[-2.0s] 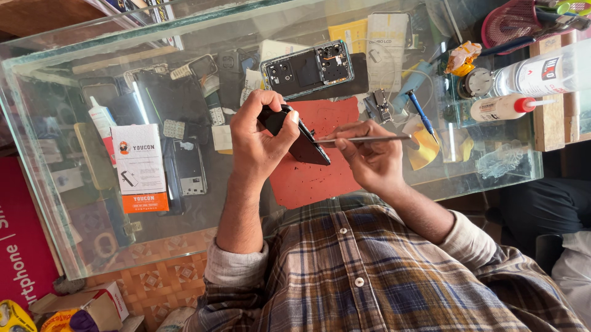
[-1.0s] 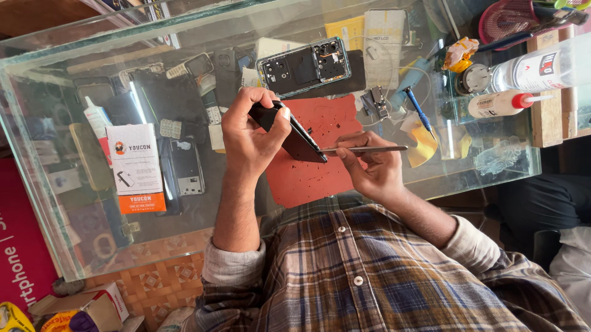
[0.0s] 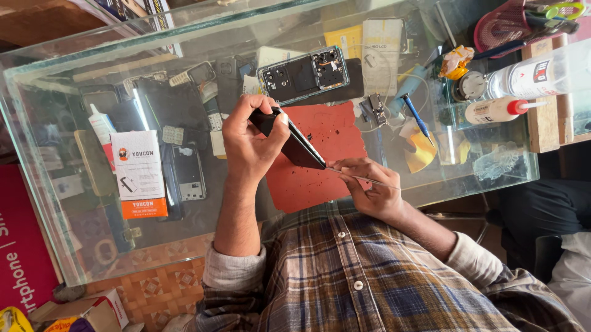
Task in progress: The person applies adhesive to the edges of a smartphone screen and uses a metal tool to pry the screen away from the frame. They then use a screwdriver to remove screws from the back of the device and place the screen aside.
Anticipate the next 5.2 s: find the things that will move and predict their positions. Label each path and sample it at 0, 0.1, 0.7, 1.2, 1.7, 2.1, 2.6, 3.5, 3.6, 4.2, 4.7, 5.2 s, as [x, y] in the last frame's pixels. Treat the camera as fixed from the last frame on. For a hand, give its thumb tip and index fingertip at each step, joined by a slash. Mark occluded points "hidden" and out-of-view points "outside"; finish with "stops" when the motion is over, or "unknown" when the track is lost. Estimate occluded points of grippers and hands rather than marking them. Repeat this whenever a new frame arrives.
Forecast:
smartphone body with grey frame: [293, 136] [294, 138] [299, 140] [311, 150] [342, 167] [337, 167] [338, 172] [307, 173] [295, 155] [295, 150] [283, 149] [284, 150]
phone screen with yellow backing: [292, 145] [293, 146] [299, 149] [307, 156] [334, 170] [330, 170] [331, 176] [307, 171] [294, 151] [295, 145] [283, 143] [284, 143]
metal tweezers: [363, 178] [363, 178] [366, 177] [389, 165] [396, 162] [386, 185] [388, 142] [373, 118] [365, 134] [374, 158] [355, 161] [355, 159]
left hand: [283, 117]/[270, 113] [286, 117]/[272, 113] [295, 121]/[281, 116] [336, 157]/[292, 118] [364, 179]/[325, 143] [363, 185]/[325, 139] [361, 186]/[321, 144] [293, 183]/[292, 153] [284, 159]/[282, 147] [319, 150]/[296, 146] [302, 143]/[285, 134] [302, 142]/[283, 132]
right hand: [343, 173]/[348, 170] [342, 172]/[345, 170] [347, 176]/[350, 173] [366, 171]/[367, 165] [362, 156]/[371, 153] [358, 162]/[350, 164] [356, 148]/[358, 141] [356, 129]/[355, 128] [355, 137]/[357, 134] [344, 157]/[355, 155] [325, 157]/[339, 153] [324, 152]/[341, 151]

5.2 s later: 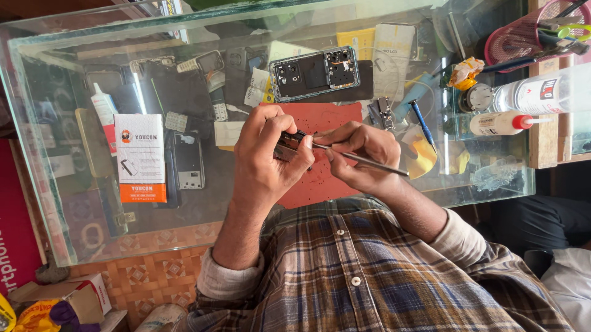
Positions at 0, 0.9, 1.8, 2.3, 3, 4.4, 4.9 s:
smartphone body with grey frame: [291, 145] [301, 146] [272, 141] [270, 138] [263, 140] [268, 156] [268, 165]
phone screen with yellow backing: [292, 137] [300, 139] [278, 137] [276, 134] [272, 135] [278, 140] [281, 143]
metal tweezers: [360, 160] [370, 162] [344, 163] [342, 164] [339, 166] [350, 167] [361, 158]
left hand: [310, 138]/[292, 126] [322, 139]/[300, 133] [294, 132]/[272, 126] [293, 130]/[273, 124] [280, 128]/[262, 124] [283, 149]/[266, 137] [286, 164]/[278, 139]
right hand: [330, 150]/[347, 150] [338, 151]/[353, 152] [317, 152]/[333, 156] [315, 154]/[329, 157] [313, 158]/[326, 158] [329, 166]/[335, 164] [349, 161]/[341, 146]

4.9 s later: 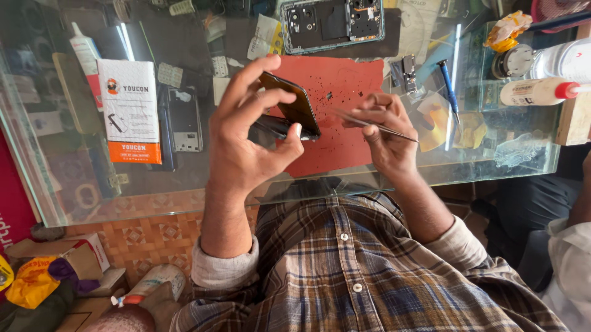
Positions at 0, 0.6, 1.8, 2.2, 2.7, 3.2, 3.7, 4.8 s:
smartphone body with grey frame: [276, 128] [300, 151] [287, 161] [278, 142] [279, 147] [292, 163] [296, 160] [288, 105]
phone screen with yellow backing: [292, 103] [311, 128] [319, 128] [317, 109] [318, 116] [334, 123] [329, 125] [307, 71]
metal tweezers: [377, 126] [336, 124] [339, 152] [341, 141] [342, 155] [350, 158] [344, 158] [354, 123]
left hand: [296, 128]/[289, 98] [319, 155]/[309, 123] [320, 162]/[273, 133] [316, 155]/[261, 107] [321, 157]/[265, 110] [327, 166]/[275, 128] [330, 163]/[277, 126] [310, 118]/[283, 85]
right hand: [364, 129]/[355, 112] [324, 148]/[323, 120] [315, 147]/[318, 132] [319, 135]/[325, 126] [323, 151]/[324, 137] [330, 146]/[334, 141] [328, 147]/[329, 140] [340, 121]/[333, 104]

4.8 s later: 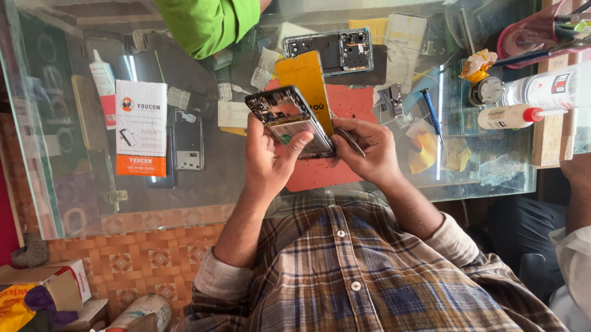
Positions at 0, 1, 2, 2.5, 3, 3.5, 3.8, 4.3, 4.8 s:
smartphone body with grey frame: [288, 123] [296, 119] [237, 120] [291, 141] [304, 148] [305, 134] [305, 132] stops
phone screen with yellow backing: [307, 92] [335, 151] [371, 124] [451, 41] [446, 47] stops
metal tweezers: [348, 141] [351, 131] [397, 144] [462, 49] [460, 66] [461, 84] stops
screwdriver tool with thick blue handle: hidden hidden hidden hidden hidden hidden hidden [403, 199] [453, 253]
left hand: [308, 135]/[285, 105] [308, 124]/[285, 105] [215, 124]/[226, 104] [262, 136]/[321, 109] [283, 155]/[327, 110] [298, 131]/[317, 116] [298, 129]/[316, 114] [287, 123]/[311, 112] [291, 123]/[312, 109]
right hand: [335, 139]/[329, 124] [348, 146]/[343, 139] [381, 148]/[382, 149] [450, 91]/[450, 76] [438, 105]/[450, 88] [407, 233]/[406, 230] [373, 159]/[391, 139] [400, 196]/[398, 206] [457, 265]/[448, 252]

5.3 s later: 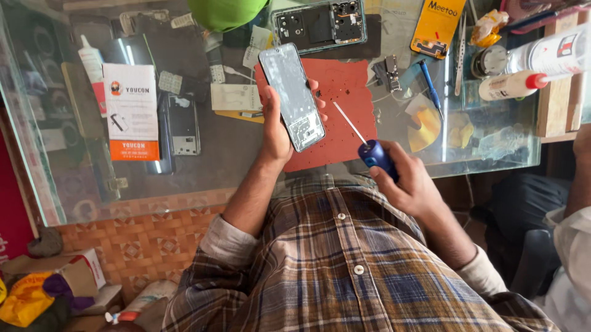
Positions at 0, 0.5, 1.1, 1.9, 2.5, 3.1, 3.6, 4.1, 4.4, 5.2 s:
smartphone body with grey frame: [292, 97] [286, 76] [276, 75] [281, 81] [275, 87] [277, 88] [290, 93] [300, 96] [307, 102] [320, 112]
left hand: [265, 88]/[305, 75] [248, 76]/[308, 62] [241, 89]/[296, 48] [244, 93]/[301, 54] [237, 103]/[294, 59] [242, 102]/[294, 60] [256, 101]/[307, 65] [268, 103]/[301, 65] [276, 105]/[322, 78] [293, 113]/[340, 90]
right hand: [374, 169]/[373, 148] [368, 165]/[372, 139] [370, 177]/[378, 148] [367, 174]/[377, 148] [372, 167]/[384, 143] [365, 178]/[375, 148] [364, 179]/[376, 150] [365, 176]/[375, 149] [366, 175]/[375, 148] [366, 167]/[376, 140]

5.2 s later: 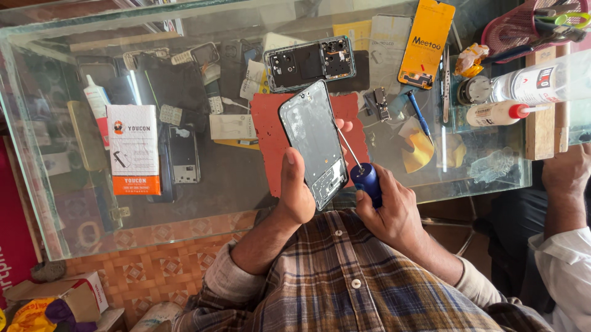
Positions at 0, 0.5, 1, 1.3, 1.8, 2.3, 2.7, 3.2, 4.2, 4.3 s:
smartphone body with grey frame: [313, 145] [319, 148] [325, 155] [320, 158] [317, 161] [316, 162] [307, 144] [317, 153] stops
screwdriver tool with thick blue handle: [364, 176] [364, 170] [373, 161] [387, 153] [398, 146] [405, 136] [367, 175] stops
left hand: [286, 148]/[332, 122] [293, 156]/[338, 132] [299, 159]/[349, 136] [291, 153]/[346, 142] [283, 147]/[342, 150] [281, 147]/[343, 151] [287, 161]/[310, 114] [305, 177]/[327, 134] [295, 174]/[330, 135] [296, 174]/[330, 134]
right hand: [361, 192]/[370, 165] [361, 186]/[369, 159] [370, 176]/[380, 150] [382, 168]/[396, 139] [392, 158]/[406, 127] [400, 152]/[414, 123] [366, 188]/[374, 162] [363, 191]/[370, 160] [363, 186]/[368, 158] [364, 185]/[368, 157]

